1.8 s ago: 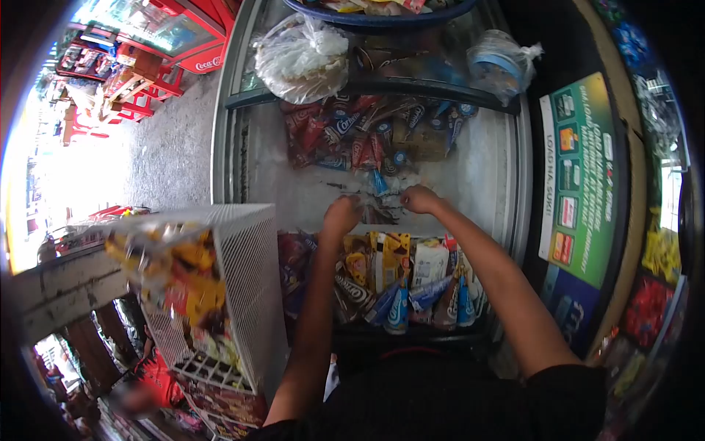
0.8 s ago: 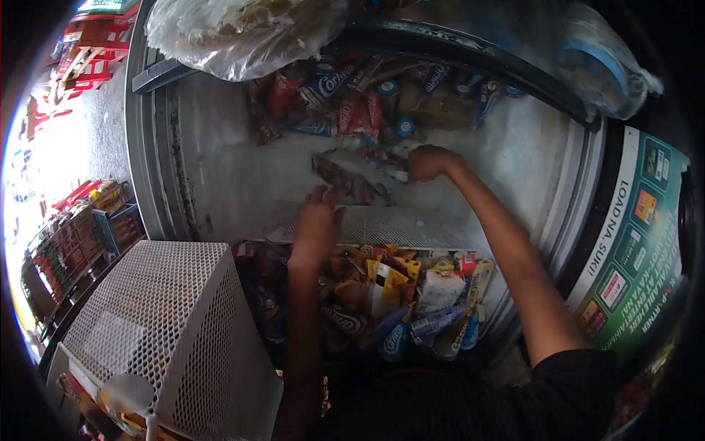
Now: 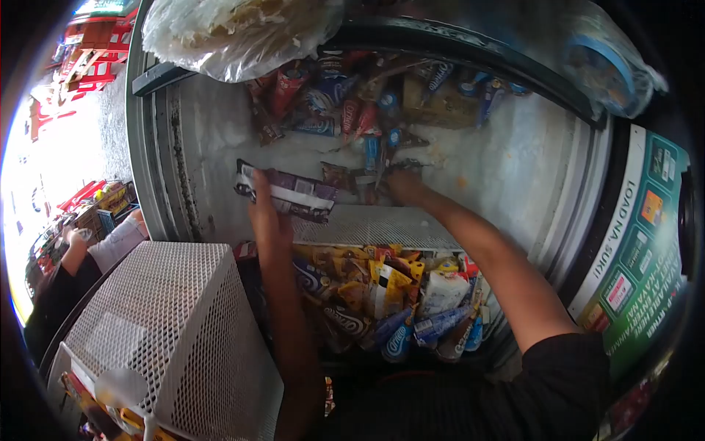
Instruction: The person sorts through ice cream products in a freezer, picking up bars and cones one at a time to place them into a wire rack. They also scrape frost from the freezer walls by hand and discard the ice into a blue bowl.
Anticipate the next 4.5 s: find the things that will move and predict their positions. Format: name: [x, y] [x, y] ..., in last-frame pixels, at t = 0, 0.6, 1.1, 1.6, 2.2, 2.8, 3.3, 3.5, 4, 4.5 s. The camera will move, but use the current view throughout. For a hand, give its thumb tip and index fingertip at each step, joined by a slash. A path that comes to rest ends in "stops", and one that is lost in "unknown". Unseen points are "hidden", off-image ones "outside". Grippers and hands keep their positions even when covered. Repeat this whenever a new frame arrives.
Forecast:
purple and white ice cream bar: [286, 192] [295, 202] [337, 253] [326, 336] [301, 322] stops
purple Boom Boom ice cream bar: [352, 182] [364, 188] [398, 200] [415, 312] [395, 305] [301, 233] [300, 245] [295, 246] [293, 245] [300, 235]
left hand: [257, 172]/[267, 166] [290, 190]/[292, 187] [327, 270]/[340, 258] [329, 378]/[328, 353] [385, 371]/[377, 342] [323, 261]/[307, 245] [322, 281]/[305, 264] [318, 274]/[302, 260] [315, 276]/[300, 263] [323, 259]/[309, 250]
right hand: [386, 192]/[388, 186] [401, 191]/[395, 178] [436, 226]/[424, 212] [435, 367]/[442, 345] [444, 291]/[432, 273] [377, 171]/[381, 164] [395, 182]/[402, 183] [406, 165]/[409, 168] [415, 166]/[422, 166] [417, 151]/[420, 151]

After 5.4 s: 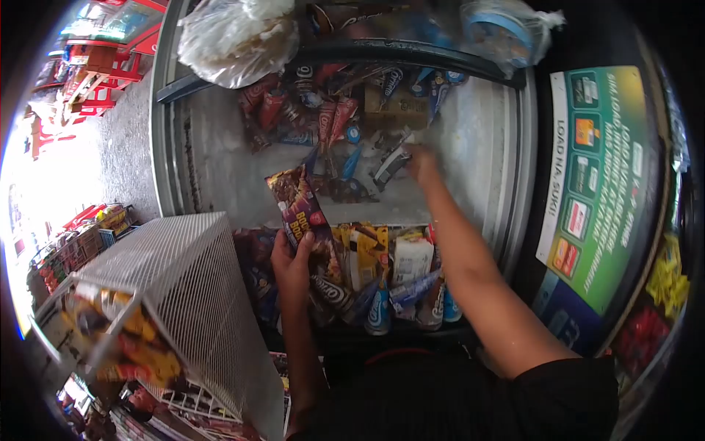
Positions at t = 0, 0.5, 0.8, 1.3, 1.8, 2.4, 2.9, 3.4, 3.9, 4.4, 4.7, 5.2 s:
purple Boom Boom ice cream bar: [301, 212] [322, 239] [306, 268] [296, 340] outside outside outside outside outside hidden hidden hidden
purple Boom Boom ice cream bar: [391, 162] [364, 199] [331, 282] [320, 331] outside outside outside outside outside hidden hidden hidden
ice cream cone with blue lid: [352, 136] hidden hidden hidden hidden hidden hidden hidden hidden hidden hidden [452, 86]
brown chocolate Cornetto cone: [390, 150] [390, 150] [390, 150] [390, 150] [390, 150] [390, 150] [390, 150] [390, 150] [390, 150] [412, 140] [430, 132] [478, 112]
left hand: [308, 234]/[303, 224] [320, 263]/[326, 244] [316, 299]/[325, 276] [310, 374]/[304, 346] outside outside outside outside [323, 409]/[323, 405] [347, 141]/[351, 126] [355, 136]/[362, 124] [353, 125]/[324, 69]
right hand: [404, 146]/[404, 144] [399, 256]/[392, 249] [366, 329]/[349, 330] [327, 347]/[318, 321] outside outside outside [399, 223]/[386, 200] [424, 191]/[419, 182] [388, 160]/[391, 138] [386, 149]/[390, 127] [455, 114]/[472, 59]

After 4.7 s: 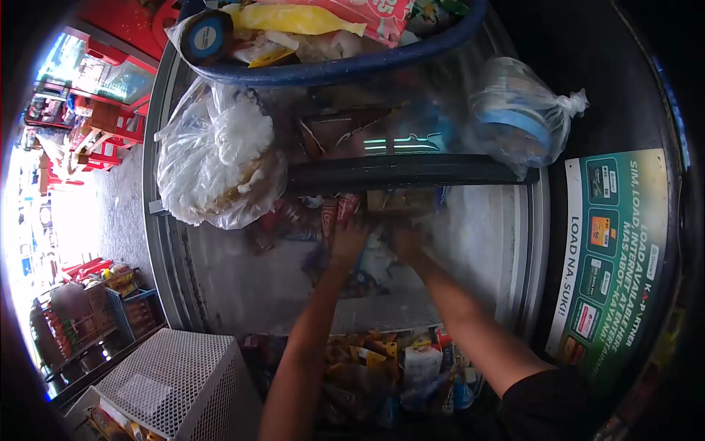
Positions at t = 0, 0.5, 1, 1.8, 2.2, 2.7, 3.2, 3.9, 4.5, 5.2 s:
dark brown Cornetto cone: hidden [343, 232] [332, 117] [332, 117] [332, 117] hidden hidden hidden hidden hidden
ice cream cone with blue lid: hidden [458, 194] [407, 108] [407, 108] [407, 108] hidden hidden hidden hidden hidden
brown chocolate Cornetto cone: [451, 275] [492, 237] [474, 141] stops
brown chocolate Cornetto cone: hidden hidden [338, 298] [338, 275] [333, 267] [369, 129] [360, 120] [351, 113] stops
dark blue Cornetto cone: [315, 261] hidden hidden hidden [349, 293] [384, 119] [393, 111] [403, 102] stops
light blue Cornetto cone: [358, 257] [358, 257] [358, 257] [353, 254] [372, 289] [453, 92] hidden hidden [465, 60] hidden
dark wrapped ice cream cone: hidden hidden [350, 335] [350, 335] [350, 335] [350, 335] [350, 335] [330, 283] [349, 274] hidden
dark wrapped ice cream cone: hidden hidden [371, 312] [371, 312] [371, 312] [371, 312] [371, 312] [346, 285] [404, 273] hidden
left hand: [360, 234]/[366, 219] [353, 324]/[315, 271] [340, 271]/[325, 270] [349, 262]/[333, 253] [349, 283]/[343, 267] [339, 103]/[334, 96] [329, 162]/[323, 147] [333, 284]/[325, 280] [343, 285]/[337, 285] [420, 143]/[411, 124]
right hand: [392, 242]/[394, 218] [465, 280]/[489, 215] [381, 265]/[382, 264] [346, 260]/[352, 253] [368, 287]/[370, 276] [501, 136]/[490, 116] [383, 269]/[374, 259] [344, 285]/[342, 276] [411, 281]/[415, 256] [490, 209]/[485, 194]

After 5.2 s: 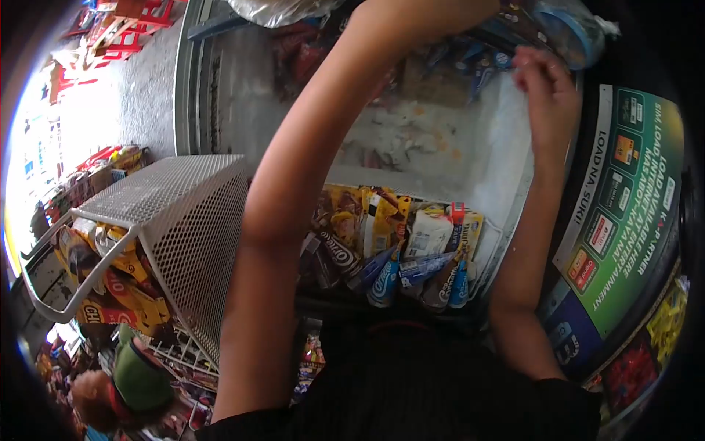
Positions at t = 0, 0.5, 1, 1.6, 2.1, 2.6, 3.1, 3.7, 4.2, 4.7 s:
green ice pop packet: hidden hidden hidden hidden hidden [322, 142] [352, 135] [340, 151] outside outside
brown and gold Magnum Almond bar: hidden hidden hidden hidden [385, 160] [414, 149] [417, 157] [446, 150] [457, 157] [434, 207]
left hand: outside [425, 112]/[415, 82] [318, 205]/[319, 193] [338, 157]/[338, 147] [328, 156]/[332, 149] [342, 154]/[337, 147] [360, 138]/[349, 131] [325, 171]/[343, 144] outside [331, 209]/[337, 202]
right hand: [533, 56]/[528, 49] [369, 162]/[357, 141] [332, 142]/[329, 141] [390, 164]/[381, 161] [396, 156]/[395, 153] [421, 132]/[421, 129] [428, 147]/[431, 146] [477, 174]/[471, 170] [486, 203]/[478, 190] [461, 346]/[441, 324]

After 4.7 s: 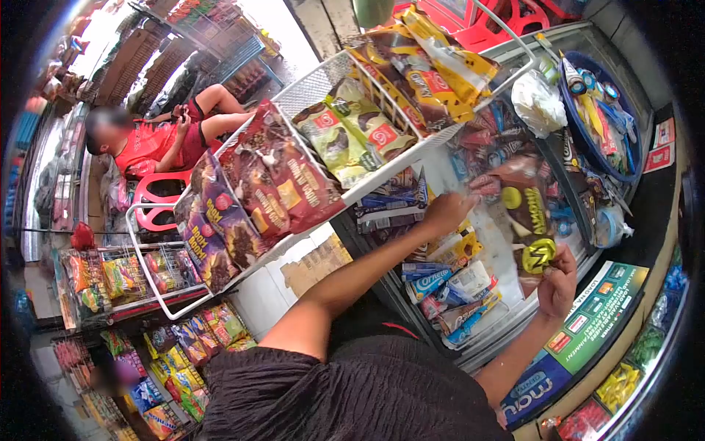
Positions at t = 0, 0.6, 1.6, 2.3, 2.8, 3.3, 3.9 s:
brown and gold Magnum Almond bar: [530, 235] [344, 144] [344, 140] [345, 140] [345, 140] [326, 121] [248, 199]
left hand: [475, 203]/[469, 207] [454, 245]/[459, 224] [467, 235]/[474, 214] [497, 215]/[501, 195] [485, 213]/[472, 189] [421, 296]/[438, 273] [280, 284]/[273, 275]
right hand: [548, 272]/[547, 252] [355, 137]/[360, 122] [370, 163]/[368, 129] [543, 240]/[537, 219] [478, 213]/[485, 196] [322, 148]/[325, 112] [219, 179]/[223, 141]

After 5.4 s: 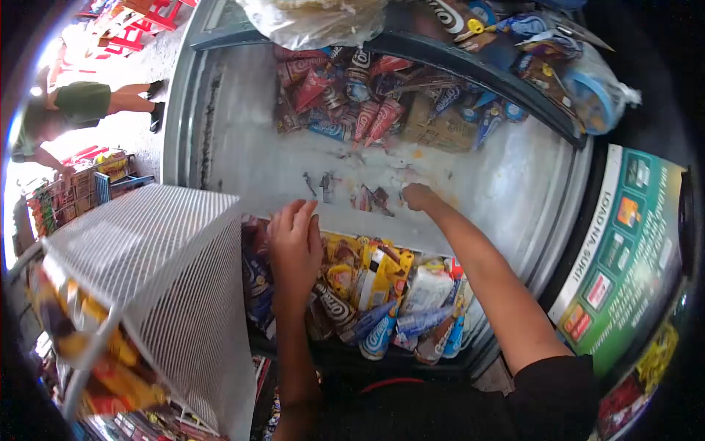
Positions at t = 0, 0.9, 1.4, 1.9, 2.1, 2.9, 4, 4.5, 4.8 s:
purple Boom Boom ice cream bar: [403, 195] [372, 180] [316, 248] outside outside outside hidden hidden hidden
pink and white ice cream packet: hidden hidden hidden hidden hidden hidden [376, 195] [381, 196] [391, 199]
left hand: [313, 220]/[313, 203] [331, 206]/[328, 186] [330, 255]/[320, 243] outside outside outside [325, 214]/[322, 197] [312, 220]/[307, 204] [317, 219]/[313, 202]
right hand: [411, 202]/[408, 200] [371, 175]/[372, 176] [357, 294]/[334, 238] outside outside [354, 365]/[355, 342] [392, 205]/[388, 203] [395, 200]/[396, 201] [404, 189]/[394, 187]

